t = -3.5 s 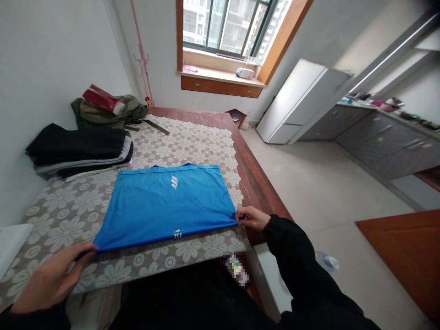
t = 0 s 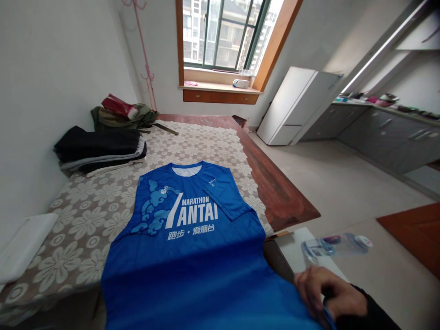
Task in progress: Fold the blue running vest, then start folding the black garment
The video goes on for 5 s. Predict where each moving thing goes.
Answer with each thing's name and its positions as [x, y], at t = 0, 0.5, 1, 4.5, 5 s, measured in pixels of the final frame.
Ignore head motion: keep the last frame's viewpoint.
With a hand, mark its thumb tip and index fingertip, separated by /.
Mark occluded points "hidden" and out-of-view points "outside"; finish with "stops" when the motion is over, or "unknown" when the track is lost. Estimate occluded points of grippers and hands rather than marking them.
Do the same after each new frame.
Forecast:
blue running vest: [191, 243] [190, 244] [183, 219] [181, 181] [183, 178]
right hand: [333, 325]/[324, 317] [301, 307]/[297, 307] [260, 163]/[260, 162] [244, 162]/[243, 163] [230, 161]/[229, 159]

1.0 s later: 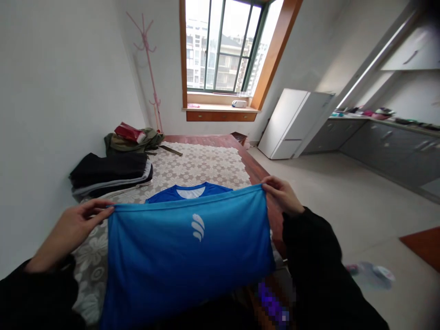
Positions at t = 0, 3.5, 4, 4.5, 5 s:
blue running vest: [189, 252] [187, 206] [188, 198] [188, 192] [188, 192]
left hand: [114, 211]/[111, 209] [122, 197]/[123, 195] [140, 189]/[140, 188] [169, 197]/[168, 188] [177, 209]/[172, 192]
right hand: [262, 188]/[262, 186] [246, 184]/[246, 185] [233, 181]/[231, 179] [212, 192]/[212, 183] [208, 203]/[211, 184]

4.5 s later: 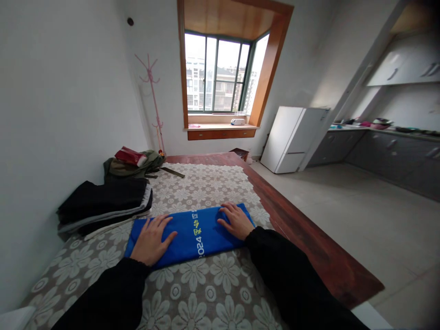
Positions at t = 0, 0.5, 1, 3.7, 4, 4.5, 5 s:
left hand: [170, 230]/[168, 218] [180, 246]/[174, 223] [170, 237]/[162, 219] unknown
right hand: [220, 221]/[219, 210] [215, 236]/[218, 211] [215, 232]/[217, 209] [217, 230]/[214, 213] [217, 231]/[213, 214] [220, 229]/[210, 216] [223, 210]/[208, 217]

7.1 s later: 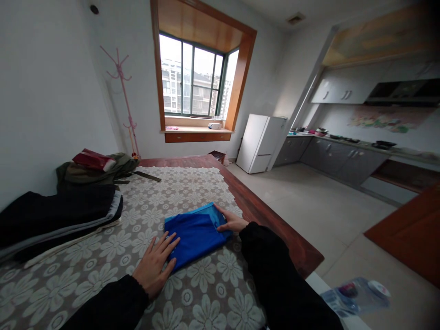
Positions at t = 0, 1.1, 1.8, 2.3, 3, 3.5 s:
blue running vest: [197, 235] [194, 236] [194, 236] [189, 238] [192, 239] [222, 200]
right hand: [217, 233]/[213, 205] [210, 218]/[212, 221] [213, 220]/[219, 219] [212, 226]/[210, 213] [216, 229]/[208, 218] [238, 197]/[230, 189]

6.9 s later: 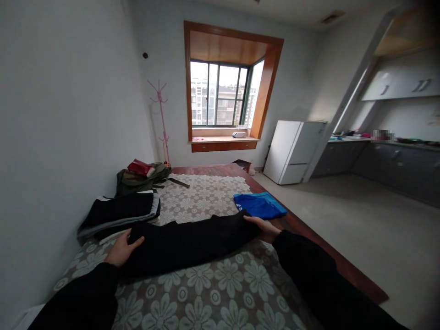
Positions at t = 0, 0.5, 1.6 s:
black garment: [187, 244] [191, 235] [195, 264]
left hand: [147, 237]/[141, 234] [139, 233]/[138, 220] [103, 265]/[111, 268]
right hand: [245, 222]/[242, 223] [247, 222]/[244, 207] [268, 233]/[268, 238]

